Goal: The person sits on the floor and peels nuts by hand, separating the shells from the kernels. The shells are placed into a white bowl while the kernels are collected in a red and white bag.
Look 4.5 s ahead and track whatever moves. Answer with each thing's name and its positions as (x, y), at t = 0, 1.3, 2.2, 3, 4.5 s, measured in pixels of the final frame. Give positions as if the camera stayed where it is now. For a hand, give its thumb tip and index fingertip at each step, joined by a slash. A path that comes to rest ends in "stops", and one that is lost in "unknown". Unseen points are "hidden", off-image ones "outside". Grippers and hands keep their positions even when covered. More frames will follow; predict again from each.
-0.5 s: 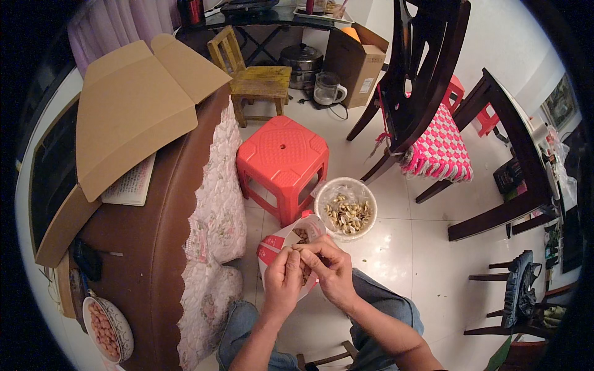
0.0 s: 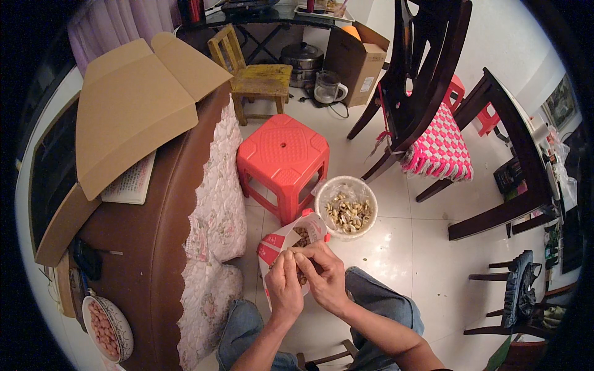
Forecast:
right hand: (298, 258)/(294, 252) (300, 259)/(301, 258) (304, 250)/(301, 254) (310, 244)/(308, 250) (303, 269)/(301, 261)

